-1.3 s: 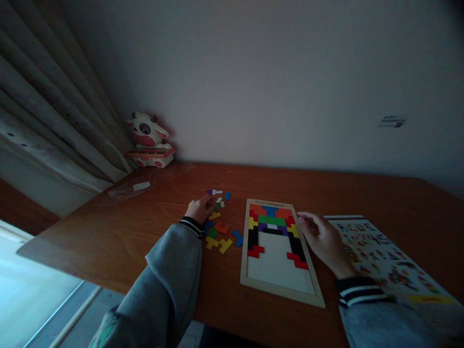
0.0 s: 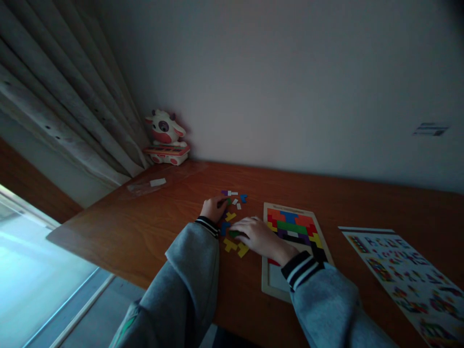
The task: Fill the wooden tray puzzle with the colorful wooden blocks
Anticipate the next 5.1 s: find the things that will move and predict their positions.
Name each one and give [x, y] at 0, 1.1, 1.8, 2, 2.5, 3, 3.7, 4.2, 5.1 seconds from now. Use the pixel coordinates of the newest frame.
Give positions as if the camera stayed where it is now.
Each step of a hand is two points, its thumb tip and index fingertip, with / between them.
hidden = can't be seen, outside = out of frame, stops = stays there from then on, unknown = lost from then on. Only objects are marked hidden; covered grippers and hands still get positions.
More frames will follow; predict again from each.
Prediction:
green wooden block: [229, 202] hidden [285, 243] [285, 242] [286, 240] stops
green wooden block: [233, 234] [311, 241] [305, 249] [306, 248] [308, 244] stops
left hand: [228, 202]/[229, 198] [270, 221]/[274, 220] [294, 256]/[294, 249] [290, 254]/[289, 246] [290, 256]/[287, 247] [291, 262]/[287, 247] [287, 253]/[286, 246] [285, 249]/[285, 244] [225, 213]/[229, 210]
right hand: [236, 238]/[228, 231] [322, 248]/[314, 242] [311, 262]/[304, 254] [311, 260]/[304, 249] [314, 271]/[306, 247] [316, 261]/[308, 243] [319, 256]/[310, 245] [325, 252]/[312, 246] [325, 250]/[317, 243]

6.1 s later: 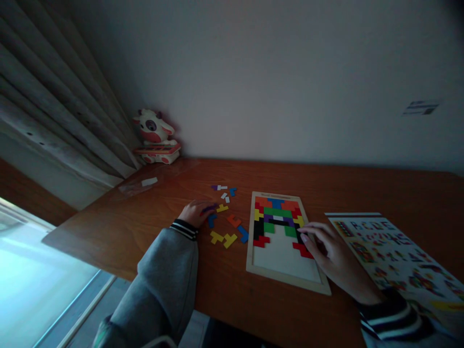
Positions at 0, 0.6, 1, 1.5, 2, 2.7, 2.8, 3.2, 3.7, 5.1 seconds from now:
long yellow wooden block: [230, 240] [230, 240] [230, 240] [230, 236] [231, 234] hidden hidden hidden hidden [272, 237]
long yellow wooden block: [222, 208] [222, 208] [222, 208] [222, 208] [222, 208] [224, 207] [225, 207] [226, 207] [230, 212] [309, 222]
left hand: [214, 210]/[217, 205] [218, 214]/[220, 209] [229, 247]/[233, 224] [232, 240]/[237, 232] [232, 241]/[236, 228] [227, 210]/[227, 203] [226, 209]/[228, 204] [226, 209]/[227, 202] [231, 216]/[232, 207] [273, 243]/[273, 233]
right hand: [304, 239]/[299, 232] [303, 239]/[298, 232] [303, 239]/[298, 233] [303, 239]/[298, 233] [303, 238]/[298, 233] [303, 238]/[298, 233] [304, 239]/[298, 233] [303, 239]/[298, 232] [305, 238]/[299, 232] [311, 231]/[309, 225]

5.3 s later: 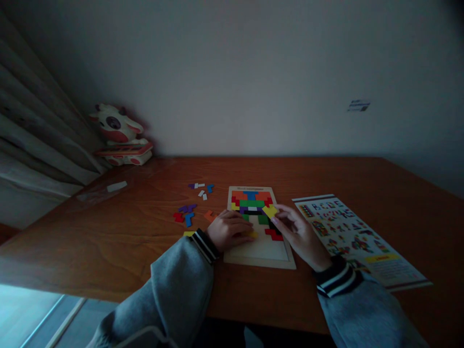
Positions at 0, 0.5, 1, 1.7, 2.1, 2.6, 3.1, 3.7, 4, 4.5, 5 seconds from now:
long yellow wooden block: [270, 212] [263, 234] [261, 236] stops
small purple wooden block: [191, 186] [191, 186] [191, 186] [191, 186] [191, 186] [191, 186] [193, 188] [195, 199] [196, 207] stops
left hand: [254, 240]/[253, 231] [250, 240]/[253, 235] [250, 239]/[253, 236] [250, 239]/[252, 235] [249, 238]/[251, 233] [217, 203]/[219, 195] [192, 195]/[193, 187] [195, 208]/[197, 199] [193, 215]/[197, 207] [196, 235]/[198, 219] [186, 231]/[194, 224]
right hand: [275, 220]/[273, 209] [268, 233]/[261, 228] [266, 235]/[259, 226] [263, 238]/[260, 229] [263, 238]/[260, 229] [272, 225]/[268, 223] [274, 221]/[272, 217] [276, 221]/[274, 217] [276, 222]/[273, 217] [274, 222]/[272, 219] [228, 241]/[224, 230]

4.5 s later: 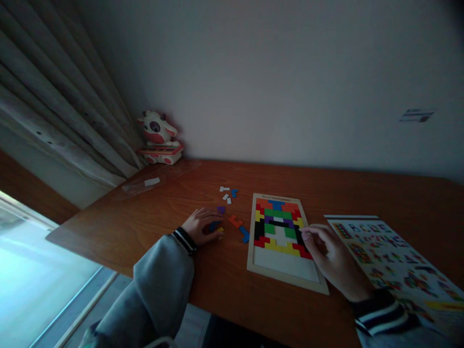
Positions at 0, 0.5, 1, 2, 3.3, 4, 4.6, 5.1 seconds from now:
blue wooden block: [213, 226] [217, 221] [215, 227] [269, 228] [279, 239] [272, 237] hidden hidden
blue wooden block: [244, 234] [244, 234] [233, 243] [278, 237] [300, 225] [284, 238] [283, 238] [289, 235]
left hand: [221, 236]/[223, 220] [211, 230]/[219, 225] [213, 234]/[219, 224] [267, 236]/[271, 223] [279, 245]/[283, 239] [279, 241]/[281, 231] [278, 245]/[279, 242] [278, 241]/[281, 239]
right hand: [305, 236]/[302, 232] [253, 248]/[250, 235] [235, 252]/[231, 245] [280, 243]/[273, 236] [302, 226]/[302, 224] [288, 242]/[281, 238] [291, 245]/[284, 236] [287, 243]/[283, 230]

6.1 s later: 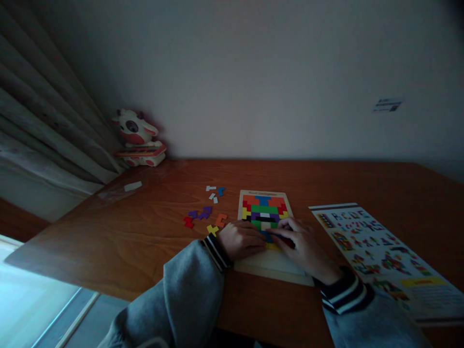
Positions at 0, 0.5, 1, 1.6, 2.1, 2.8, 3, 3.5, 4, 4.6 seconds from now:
small white block: [215, 200] [215, 200] [215, 200] [215, 200] [216, 200] [227, 206] [226, 205] [223, 205] [224, 206] [241, 211]
left hand: [266, 249]/[266, 246] [266, 249]/[265, 247] [266, 249]/[265, 247] [241, 215]/[243, 212] [218, 202]/[218, 198] [225, 208]/[228, 206] [223, 207]/[227, 205] [222, 206]/[225, 204] [224, 206]/[225, 204] [235, 210]/[238, 207]
right hand: [275, 236]/[267, 231] [273, 238]/[268, 231] [271, 247]/[269, 232] [274, 239]/[271, 229] [275, 235]/[271, 229] [276, 235]/[271, 229] [276, 236]/[271, 229] [275, 235]/[272, 229] [277, 234]/[272, 228] [272, 217]/[268, 212]

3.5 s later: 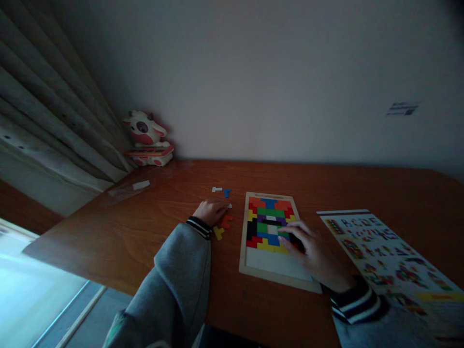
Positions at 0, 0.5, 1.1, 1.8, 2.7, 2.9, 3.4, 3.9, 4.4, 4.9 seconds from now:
small white block: [229, 206] [229, 207] [248, 213] [274, 222] [274, 226] stops
left hand: [227, 208]/[231, 206] [230, 207]/[231, 206] [241, 212]/[245, 209] [266, 223]/[268, 222] [265, 226]/[271, 225] [267, 229]/[270, 226] [272, 233]/[274, 232] [272, 240]/[275, 236] [273, 257]/[272, 240] [270, 249]/[267, 240]
right hand: [282, 239]/[278, 232] [284, 238]/[279, 231] [279, 220]/[275, 215] [277, 224]/[275, 223] [278, 228]/[272, 223] [277, 232]/[272, 227] [280, 234]/[274, 234] [279, 238]/[273, 235] [276, 253]/[272, 232] [276, 248]/[273, 233]

